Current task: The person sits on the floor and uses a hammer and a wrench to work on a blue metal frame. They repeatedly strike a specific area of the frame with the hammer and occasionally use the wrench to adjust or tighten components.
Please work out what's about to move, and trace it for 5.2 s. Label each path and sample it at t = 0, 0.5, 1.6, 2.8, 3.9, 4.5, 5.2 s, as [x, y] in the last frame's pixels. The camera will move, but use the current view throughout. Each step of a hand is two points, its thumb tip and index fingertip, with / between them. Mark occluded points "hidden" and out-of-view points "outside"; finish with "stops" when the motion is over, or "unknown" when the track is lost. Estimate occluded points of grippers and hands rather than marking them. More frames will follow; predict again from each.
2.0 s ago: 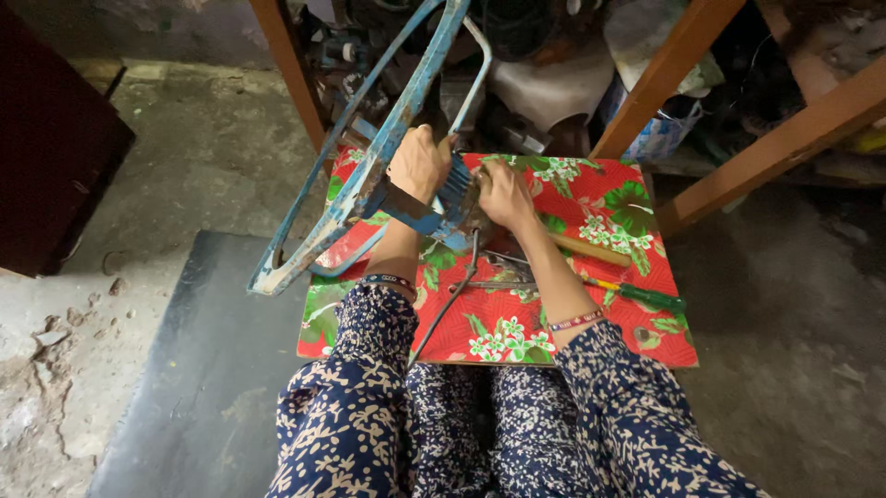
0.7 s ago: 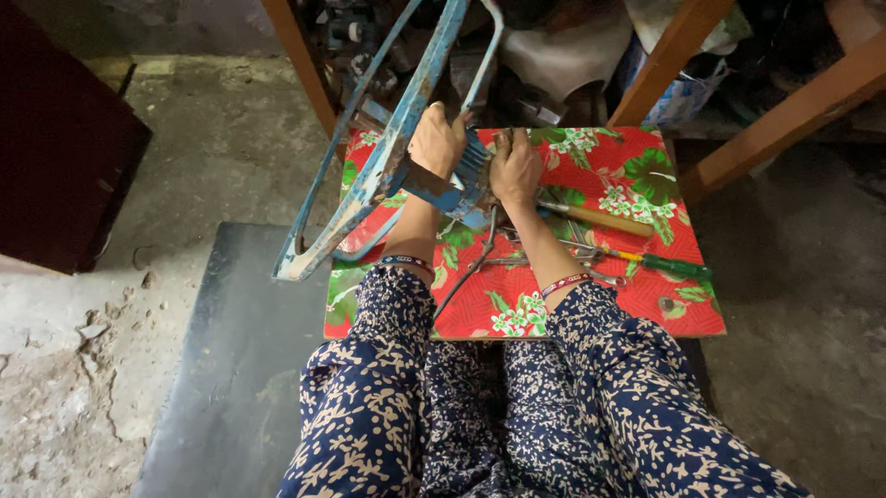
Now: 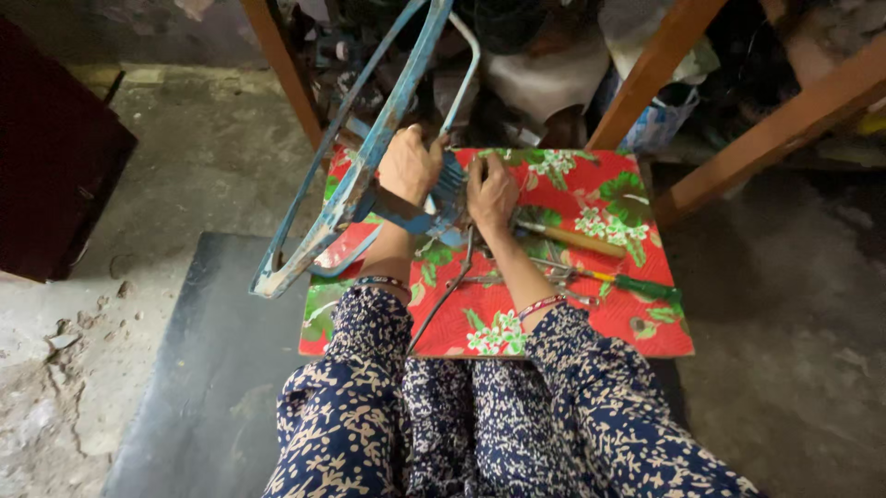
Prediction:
right hand: [476, 157]/[478, 165] [488, 155]/[491, 150] [469, 165]/[471, 161] [474, 174]/[474, 170] [467, 162]/[470, 163] [469, 159]/[470, 159] [466, 186]/[465, 179]

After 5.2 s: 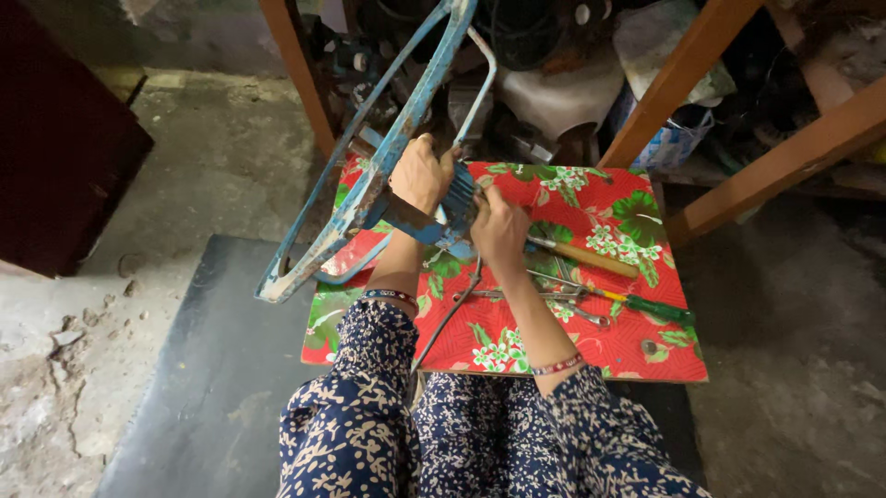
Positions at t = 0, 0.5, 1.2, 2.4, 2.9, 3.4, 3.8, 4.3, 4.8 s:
small dark scrubbing pad: [483, 187] [483, 190] [483, 186] hidden [479, 198] [471, 192] [464, 187] [473, 196] [453, 177]
left hand: [456, 149]/[431, 146] [452, 147]/[432, 140] [455, 150]/[434, 150] [454, 146]/[431, 145] [454, 140]/[431, 141] [422, 125]/[416, 124] [424, 122]/[423, 139] stops
right hand: [480, 198]/[479, 191] [485, 194]/[483, 185] [492, 188]/[489, 183] [481, 217]/[484, 220] [483, 203]/[481, 194] [482, 199]/[482, 190] [471, 191]/[466, 180] [477, 198]/[474, 188] [460, 181]/[455, 170]

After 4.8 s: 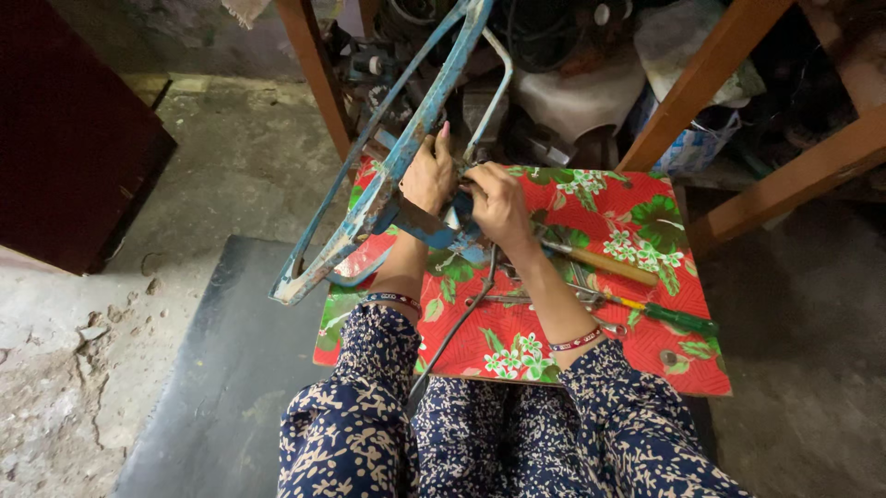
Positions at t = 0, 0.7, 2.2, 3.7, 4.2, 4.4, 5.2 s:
small dark scrubbing pad: [465, 181] [493, 186] [470, 178] [485, 168] [500, 195] [524, 189] [490, 185]
right hand: [472, 185]/[467, 174] [484, 187]/[488, 179] [487, 190]/[483, 188] [486, 168]/[491, 164] [519, 199]/[508, 192] [518, 188]/[525, 188] [491, 204]/[488, 202]

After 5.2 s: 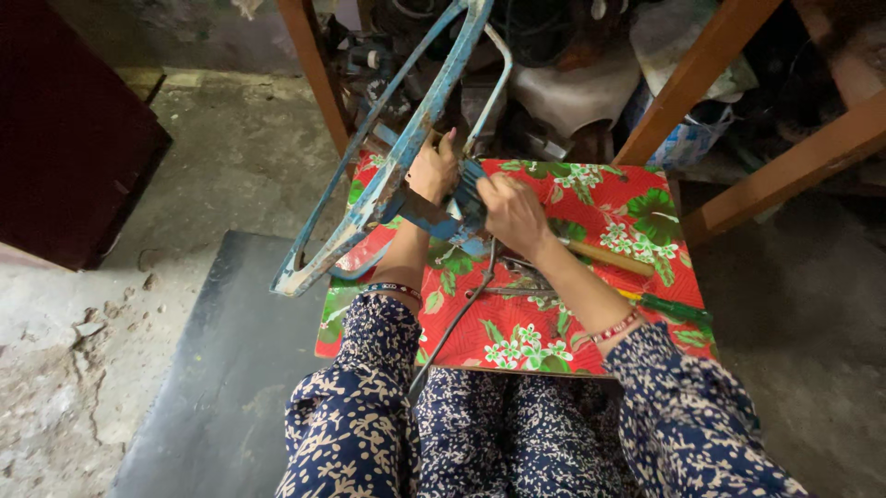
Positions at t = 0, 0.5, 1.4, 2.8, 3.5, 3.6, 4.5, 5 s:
small dark scrubbing pad: [489, 177] [467, 174] hidden hidden hidden [470, 167] hidden hidden
right hand: [490, 196]/[487, 194] [469, 178]/[478, 178] [469, 193]/[471, 193] [480, 184]/[486, 186] [481, 172]/[492, 173] [476, 174]/[483, 176] [487, 187]/[486, 187] [488, 176]/[500, 177]

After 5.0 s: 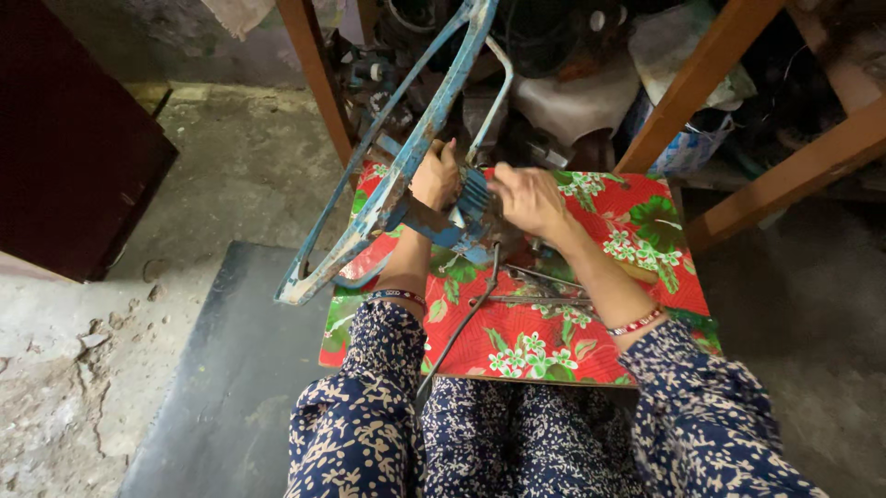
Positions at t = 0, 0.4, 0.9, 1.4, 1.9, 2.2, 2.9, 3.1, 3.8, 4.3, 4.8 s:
small dark scrubbing pad: hidden [479, 174] [471, 175] [473, 173] [475, 171] [477, 170] hidden hidden [487, 158] [483, 169] [477, 162]
right hand: [489, 184]/[501, 184] [479, 180]/[491, 180] [474, 180]/[486, 178] [480, 189]/[483, 189] [508, 175]/[517, 174] [484, 172]/[480, 167] [503, 189]/[498, 187] [505, 196]/[500, 192] [482, 170]/[484, 148] [478, 177]/[481, 158] [481, 167]/[472, 152]

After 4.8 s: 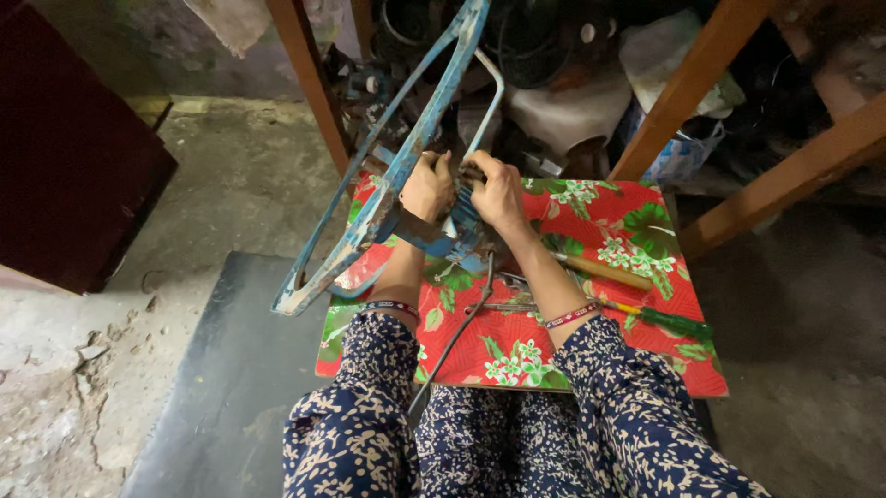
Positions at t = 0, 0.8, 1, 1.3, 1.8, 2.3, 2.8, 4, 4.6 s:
small dark scrubbing pad: [472, 173] [477, 175] [480, 183] [520, 197] [474, 215] [461, 209] stops
right hand: [476, 177]/[468, 163] [486, 181]/[481, 172] [490, 189]/[484, 180] [513, 201]/[515, 192] [477, 218]/[477, 205] [468, 209]/[465, 203] [473, 216]/[472, 208] stops

